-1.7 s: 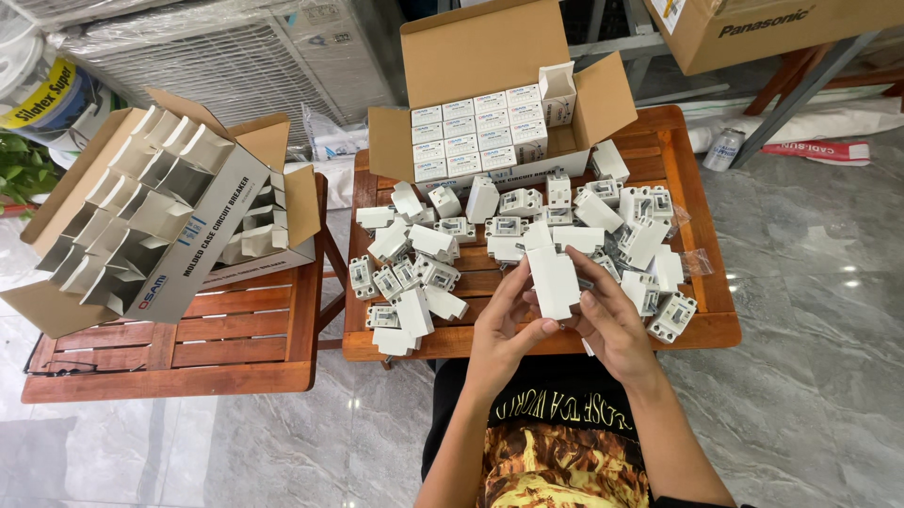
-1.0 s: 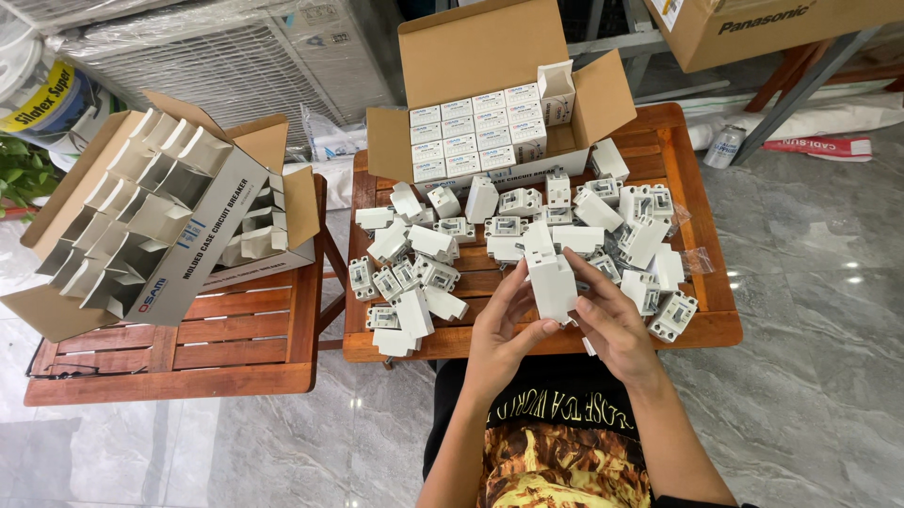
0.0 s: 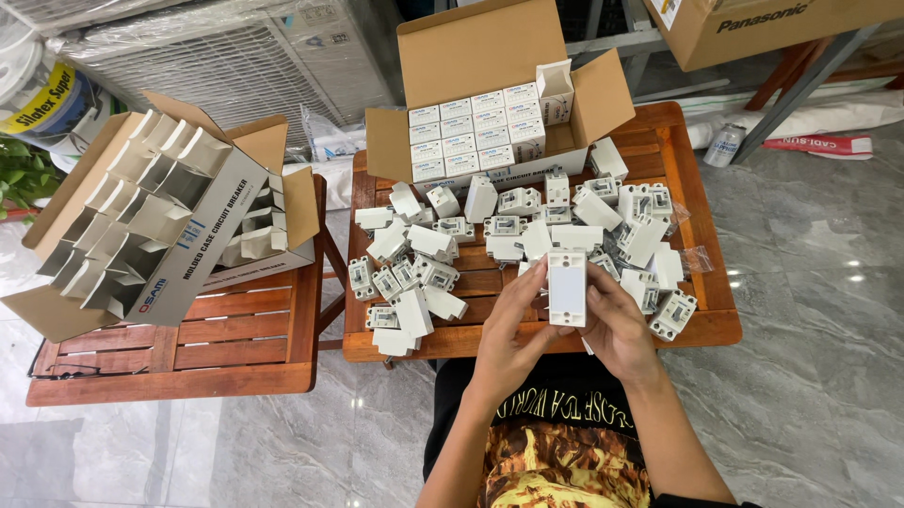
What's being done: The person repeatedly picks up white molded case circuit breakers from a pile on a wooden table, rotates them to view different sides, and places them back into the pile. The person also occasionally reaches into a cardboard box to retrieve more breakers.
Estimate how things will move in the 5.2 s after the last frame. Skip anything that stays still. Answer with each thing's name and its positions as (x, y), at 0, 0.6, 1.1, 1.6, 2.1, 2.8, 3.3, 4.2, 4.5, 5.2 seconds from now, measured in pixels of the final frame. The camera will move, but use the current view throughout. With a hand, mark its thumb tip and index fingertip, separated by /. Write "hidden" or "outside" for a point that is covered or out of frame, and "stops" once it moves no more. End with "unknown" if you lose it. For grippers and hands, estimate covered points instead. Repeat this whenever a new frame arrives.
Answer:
white circuit breaker: (566, 288) (562, 289) (559, 293) (556, 298) (560, 296) (549, 289) (554, 287) (558, 289) (573, 296) (580, 309)
left hand: (570, 328)/(541, 265) (568, 327)/(535, 265) (562, 326)/(532, 266) (547, 321)/(534, 269) (555, 326)/(535, 272) (567, 327)/(523, 262) (558, 327)/(524, 263) (557, 327)/(533, 275) (573, 335)/(553, 295) (585, 334)/(564, 319)
right hand: (593, 293)/(573, 258) (586, 289)/(562, 262) (585, 291)/(565, 260) (579, 309)/(567, 260) (588, 284)/(562, 252) (573, 296)/(551, 264) (576, 294)/(562, 258) (588, 297)/(576, 263) (602, 288)/(588, 268) (599, 287)/(590, 289)

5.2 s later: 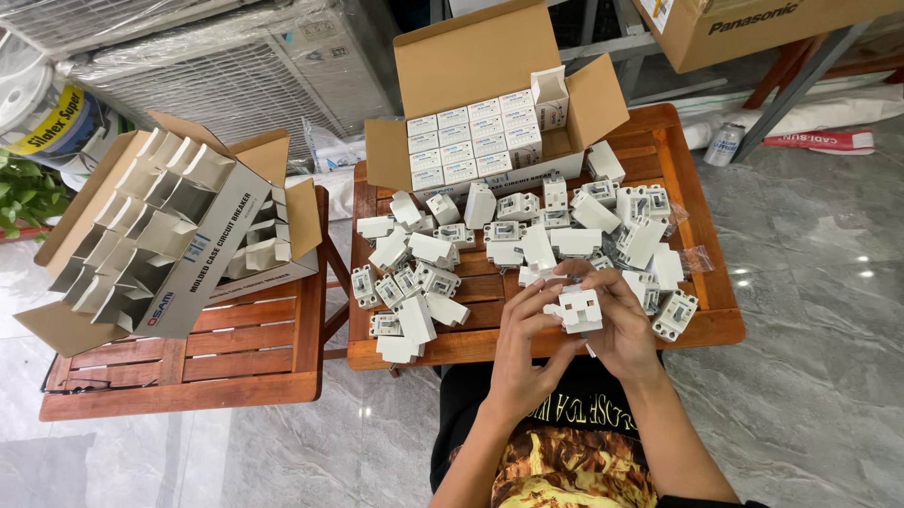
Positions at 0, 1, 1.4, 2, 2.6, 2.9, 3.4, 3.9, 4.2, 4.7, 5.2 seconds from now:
white circuit breaker: (578, 310) (559, 299) (567, 296) (558, 292) (556, 297) (563, 293) (627, 280) (662, 285) (658, 287) (541, 302) (507, 306)
small white product box: (549, 99) (549, 99) (549, 99) (549, 99) (549, 99) (549, 99) (549, 99) (557, 98) (558, 90) (533, 194) (505, 313)
left hand: (583, 335)/(561, 320) (556, 327)/(538, 279) (550, 325)/(545, 277) (565, 334)/(525, 267) (561, 335)/(527, 267) (564, 330)/(537, 267) (580, 229)/(584, 183) (555, 109)/(553, 96) (551, 103)/(542, 97) (521, 305)/(516, 274) (502, 333)/(487, 307)
right hand: (597, 288)/(588, 290) (586, 296)/(569, 261) (588, 291)/(560, 263) (582, 291)/(561, 253) (579, 313)/(563, 265) (562, 321)/(566, 258) (622, 280)/(632, 240) (656, 291)/(671, 254) (651, 295)/(668, 258) (553, 316)/(553, 274) (514, 326)/(520, 284)

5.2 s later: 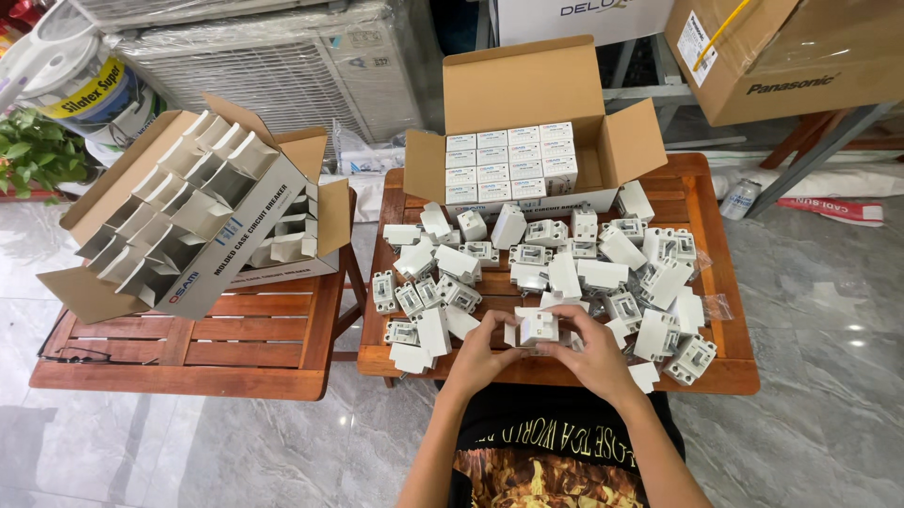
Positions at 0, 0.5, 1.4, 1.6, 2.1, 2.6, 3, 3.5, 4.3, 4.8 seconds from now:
small clear bag of screws: (702, 260) (702, 260) (702, 260) (702, 260) (702, 260) (700, 265) (697, 262) (711, 239) (576, 314) (560, 314)
left hand: (525, 354)/(512, 326) (529, 356)/(519, 322) (527, 354)/(519, 319) (529, 357)/(519, 322) (528, 357)/(526, 316) (528, 358)/(526, 324) (518, 360)/(510, 321) (515, 344)/(513, 311) (564, 319)/(574, 308) (542, 315)/(555, 301)
right hand: (540, 348)/(550, 307) (529, 353)/(532, 317) (524, 348)/(527, 321) (528, 349)/(529, 322) (537, 358)/(537, 338) (696, 256)/(711, 255) (689, 255)/(707, 256) (721, 240)/(725, 238) (589, 304)/(586, 268) (567, 326)/(561, 311)

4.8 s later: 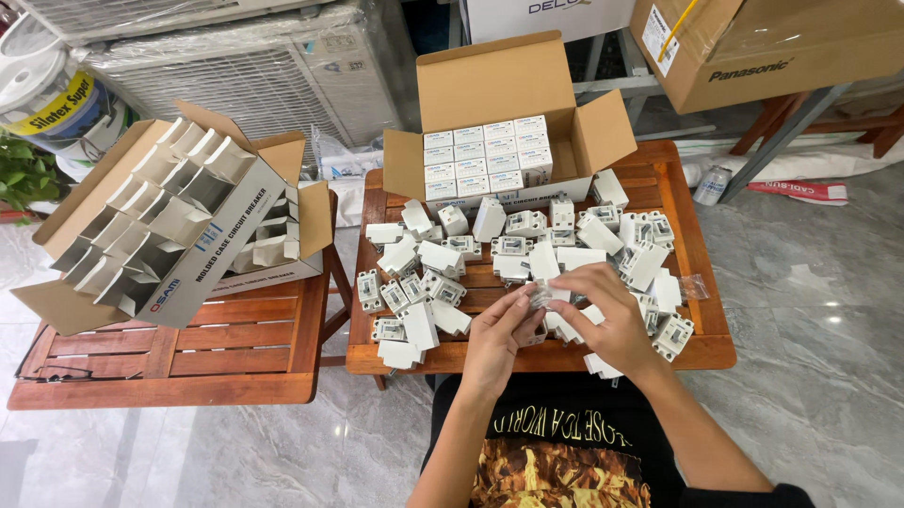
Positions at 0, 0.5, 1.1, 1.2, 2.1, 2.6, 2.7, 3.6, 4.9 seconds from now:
small white product box: (522, 328) (522, 328) (516, 327) (514, 327) (521, 326) (523, 329) (521, 331) (522, 330) (545, 156)
small clear bag of screws: (541, 298) (520, 319) (510, 332) (507, 331) hidden hidden hidden hidden hidden
left hand: (524, 299)/(535, 286) (519, 318)/(512, 296) (513, 339)/(506, 317) (512, 338)/(504, 316) (514, 342)/(504, 323) (514, 344)/(505, 346) (510, 343)/(504, 327) (514, 344)/(515, 338) (531, 226)/(511, 188)
right hand: (547, 308)/(540, 293) (526, 314)/(523, 310) (536, 321)/(543, 323) (534, 321)/(542, 319) (544, 337)/(543, 320) (535, 336)/(543, 316) (534, 338)/(532, 321) (532, 348)/(527, 337) (543, 162)/(535, 135)

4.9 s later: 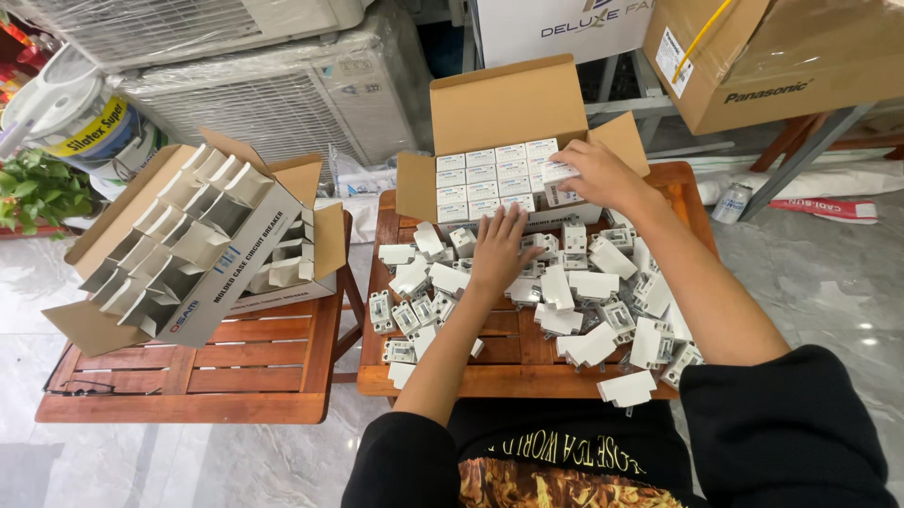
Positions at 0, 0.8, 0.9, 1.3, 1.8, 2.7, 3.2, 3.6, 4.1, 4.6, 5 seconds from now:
small white product box: (561, 179) (554, 201) (555, 199) (547, 202) stops
white circuit breaker: hidden hidden hidden hidden hidden (453, 314) (510, 319) (510, 303) (509, 303) (508, 311) (519, 314)
left hand: (547, 247)/(527, 209) (550, 243)/(530, 214) (551, 244)/(531, 214) (549, 239)/(529, 209) (503, 249)/(506, 221) (459, 413)/(461, 392) (499, 336)/(499, 298) (520, 331)/(501, 294) (500, 328)/(499, 296) (499, 329)/(498, 295) (510, 329)/(510, 299)
right hand: (558, 184)/(550, 157) (558, 208)/(559, 186) (557, 211)/(559, 196) (546, 221)/(557, 186) (555, 241)/(555, 213) (458, 327)/(464, 305) (539, 324)/(498, 294) (532, 304)/(515, 272) (530, 305)/(515, 269) (508, 342)/(506, 277) (521, 311)/(524, 282)

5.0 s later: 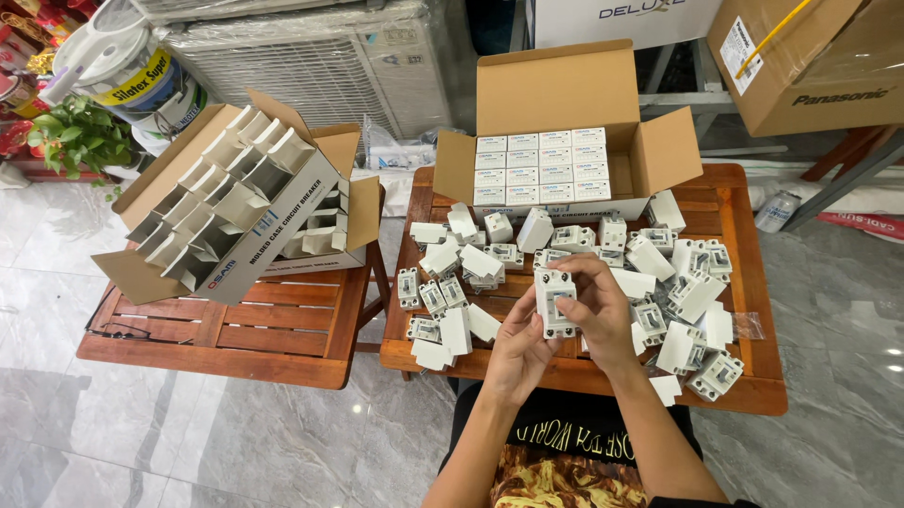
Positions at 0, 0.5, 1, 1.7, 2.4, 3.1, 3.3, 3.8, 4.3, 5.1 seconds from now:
white circuit breaker: (557, 303) (553, 294) (557, 296) (553, 295) (549, 297) (553, 296) (556, 296) (558, 298) (573, 314) (564, 307)
right hand: (559, 301)/(565, 272) (570, 304)/(563, 255) (548, 331)/(546, 289) (551, 332)/(569, 274) (581, 324)/(568, 281) (585, 306)/(563, 270) (596, 306)/(565, 272) (571, 324)/(569, 270) (576, 322)/(572, 281) (588, 305)/(571, 271)

